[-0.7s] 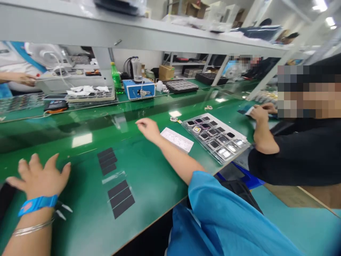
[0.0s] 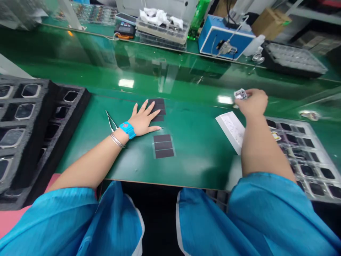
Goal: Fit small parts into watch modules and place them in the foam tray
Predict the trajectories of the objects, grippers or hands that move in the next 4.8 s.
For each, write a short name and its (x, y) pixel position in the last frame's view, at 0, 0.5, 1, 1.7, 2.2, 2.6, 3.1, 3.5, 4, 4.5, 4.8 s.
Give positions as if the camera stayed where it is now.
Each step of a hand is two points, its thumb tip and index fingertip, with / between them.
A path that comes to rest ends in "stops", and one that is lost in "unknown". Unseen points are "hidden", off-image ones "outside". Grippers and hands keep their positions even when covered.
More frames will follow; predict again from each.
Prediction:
white watch module with battery: (241, 95) (168, 127) (167, 127) (168, 129) (168, 129) (168, 129) (168, 129) (169, 131) (170, 137) (170, 137) (167, 126)
white box of small parts: (232, 131) (232, 131) (234, 128) (199, 124) stops
left hand: (159, 127)/(160, 110) (177, 135)/(178, 115) (172, 128)/(174, 118) (173, 137)/(173, 120) (177, 140)/(172, 123) (178, 140)/(171, 123) (179, 142)/(171, 123) (180, 146)/(173, 125) (177, 142)/(179, 133) (174, 140)/(179, 134) (174, 135)/(169, 119)
right hand: (236, 99)/(241, 95) (169, 135)/(174, 124) (212, 117)/(219, 111) (182, 131)/(177, 132) (176, 135)/(172, 135) (175, 134)/(172, 136) (176, 134)/(174, 136) (177, 134)/(174, 136) (175, 136)/(173, 136) (174, 136)/(173, 138) (190, 124)/(190, 127)

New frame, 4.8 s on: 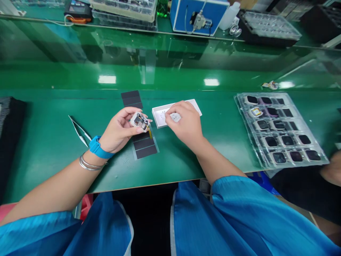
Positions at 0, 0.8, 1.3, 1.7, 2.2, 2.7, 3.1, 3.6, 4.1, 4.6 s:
white watch module with battery: (140, 122) (138, 126) (138, 122) (147, 134) (142, 130) (136, 124) (137, 125) (136, 124) (138, 127) (141, 132)
white box of small parts: (176, 113) (183, 112) stops
black adhesive foam strip: hidden hidden hidden hidden hidden (142, 136) (142, 136) (142, 136) (145, 129) (143, 137)
left hand: (145, 131)/(140, 113) (138, 131)/(141, 116) (140, 126)/(138, 112) (149, 137)/(152, 125) (147, 126)/(146, 123) (139, 120)/(140, 117) (141, 120)/(140, 119) (140, 120)/(140, 117) (142, 122)/(142, 118) (148, 130)/(147, 126)
right hand: (167, 115)/(167, 118) (164, 121)/(162, 118) (148, 136)/(150, 128) (152, 127)/(149, 118) (152, 121)/(151, 109) (151, 131)/(150, 131) (150, 131)/(149, 131) (150, 131)/(150, 132) (151, 128)/(153, 131) (145, 136)/(148, 126)

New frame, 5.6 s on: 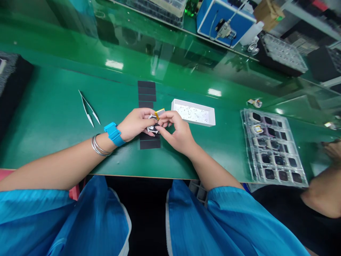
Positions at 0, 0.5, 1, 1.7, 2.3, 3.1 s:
white watch module with battery: (153, 124) (153, 124) (156, 124) (155, 126) (157, 117) (156, 112)
left hand: (160, 124)/(160, 119) (161, 122)/(160, 119) (162, 122)/(161, 118) (163, 123)/(163, 118) (161, 120)/(163, 108) (159, 114)/(161, 105)
right hand: (159, 127)/(159, 119) (158, 126)/(156, 120) (164, 116)/(164, 116) (161, 120)/(159, 121) (161, 121)/(160, 114) (157, 122)/(162, 105)

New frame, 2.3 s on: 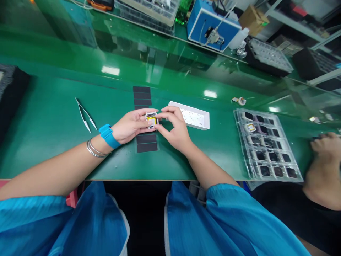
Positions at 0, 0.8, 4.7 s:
white watch module with battery: (152, 120) (151, 116) (146, 116)
right hand: (156, 124)/(155, 118) (153, 125)/(156, 109) (147, 121)/(150, 121)

